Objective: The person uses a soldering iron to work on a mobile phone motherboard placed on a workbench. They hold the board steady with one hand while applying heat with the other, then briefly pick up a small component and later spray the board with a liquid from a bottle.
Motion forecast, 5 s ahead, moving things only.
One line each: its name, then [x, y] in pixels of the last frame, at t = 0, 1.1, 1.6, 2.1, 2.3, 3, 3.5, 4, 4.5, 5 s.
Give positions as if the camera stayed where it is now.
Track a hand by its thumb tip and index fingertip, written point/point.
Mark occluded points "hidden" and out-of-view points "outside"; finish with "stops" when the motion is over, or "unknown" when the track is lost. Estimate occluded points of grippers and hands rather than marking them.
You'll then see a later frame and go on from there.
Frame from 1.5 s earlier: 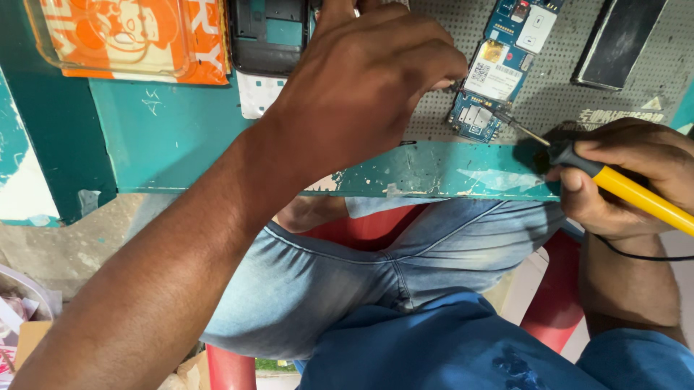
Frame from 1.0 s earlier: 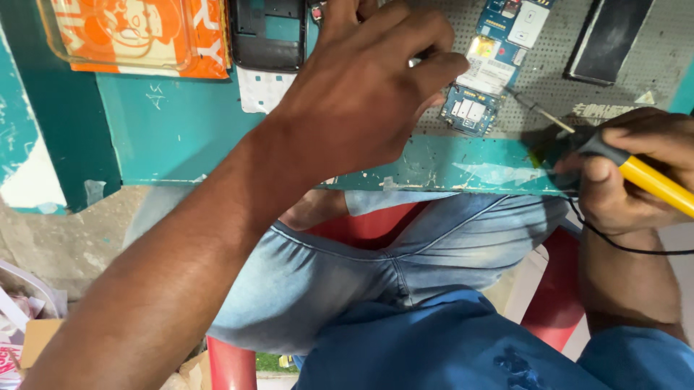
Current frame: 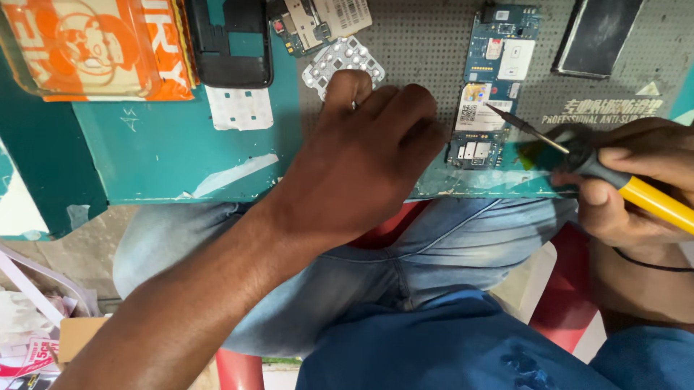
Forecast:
yellow-handled soldering iron: [623, 184] [621, 194] [604, 204] [598, 200] [596, 199] [598, 200] [598, 198] [601, 200] [655, 172] outside
left hand: [420, 152]/[422, 147] [429, 139]/[441, 125] [428, 136]/[440, 126] [426, 135]/[439, 123] [427, 134]/[438, 123] [427, 134]/[429, 128] [426, 134]/[429, 130] [427, 133]/[432, 127] [417, 133]/[435, 133] [426, 136]/[428, 137]
right hand: [577, 183]/[612, 154] [582, 195]/[607, 165] [565, 203]/[590, 180] [557, 200]/[586, 177] [555, 199]/[586, 176] [557, 200]/[585, 176] [558, 196]/[586, 174] [561, 200]/[589, 175] [625, 171]/[629, 155] [679, 151]/[691, 129]

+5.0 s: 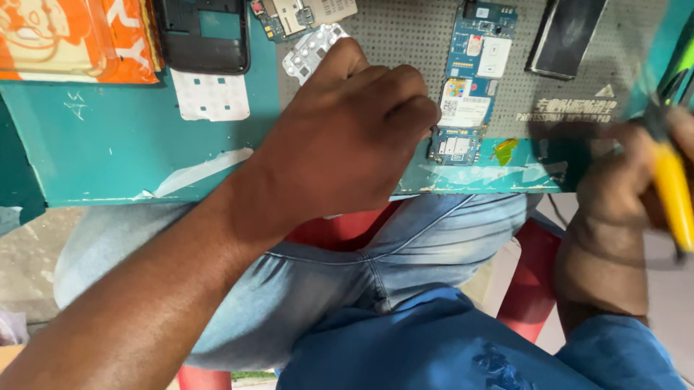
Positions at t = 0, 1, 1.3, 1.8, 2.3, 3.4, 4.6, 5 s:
yellow-handled soldering iron: [661, 146] [626, 150] [687, 128] [682, 22] outside outside [574, 196] [556, 194]
blue phone motherboard: [473, 83] [473, 83] [473, 83] [473, 83] [473, 83] [473, 83] [481, 71] [475, 75]
left hand: [417, 125]/[419, 126] [431, 139]/[427, 132] [429, 137]/[423, 131] [425, 137]/[430, 131] [417, 129]/[423, 128] stops
right hand: [637, 146]/[646, 126] [597, 142]/[642, 123] [665, 135]/[682, 106] [662, 49]/outside [622, 39]/outside [615, 47]/outside [542, 190]/[566, 173] [521, 186]/[544, 170]

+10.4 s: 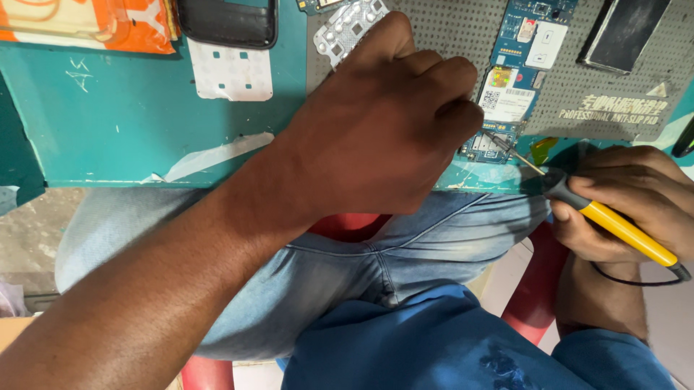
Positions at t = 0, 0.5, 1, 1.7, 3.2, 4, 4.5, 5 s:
left hand: [447, 135]/[436, 134] [446, 135]/[437, 134] [446, 133]/[434, 133] [445, 133]/[437, 132] [445, 134]/[429, 136] [447, 132]/[442, 130] [446, 129]/[465, 120] [444, 129]/[468, 127]

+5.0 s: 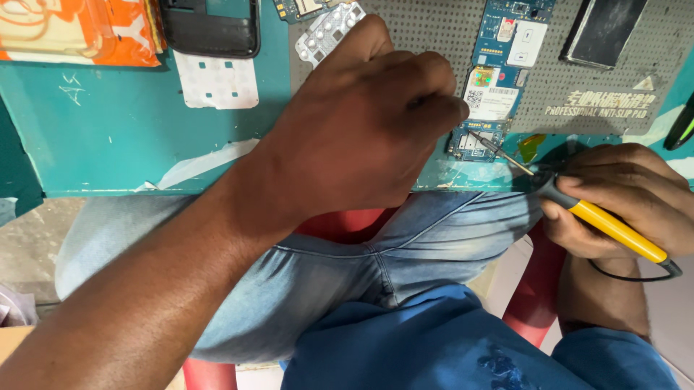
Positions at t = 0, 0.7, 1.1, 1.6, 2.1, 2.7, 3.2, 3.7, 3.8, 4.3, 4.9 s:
left hand: [426, 127]/[449, 125] [435, 130]/[435, 129] [438, 122]/[431, 126] [439, 114]/[425, 121] [429, 131]/[437, 124] [444, 105]/[440, 102] [443, 110]/[442, 102] [432, 124]/[435, 114] [434, 124]/[436, 114] [433, 136]/[431, 129] [430, 133]/[425, 131]

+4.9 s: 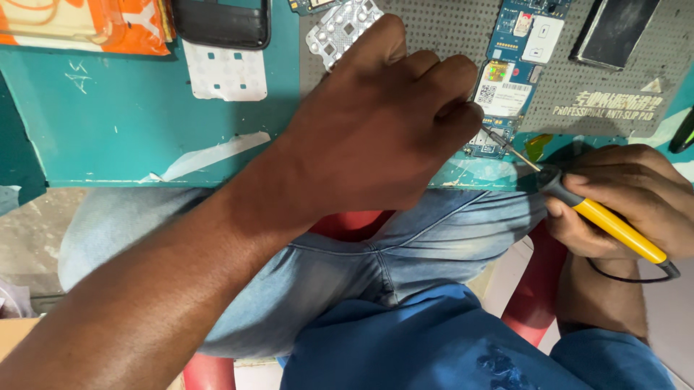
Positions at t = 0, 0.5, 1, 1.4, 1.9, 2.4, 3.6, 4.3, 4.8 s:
left hand: [441, 128]/[435, 126] [446, 130]/[440, 122] [444, 127]/[441, 120] [447, 129]/[441, 121] [443, 130]/[439, 122] [442, 132]/[430, 122] [436, 131]/[425, 123] [434, 129]/[420, 126] [433, 130]/[420, 127]

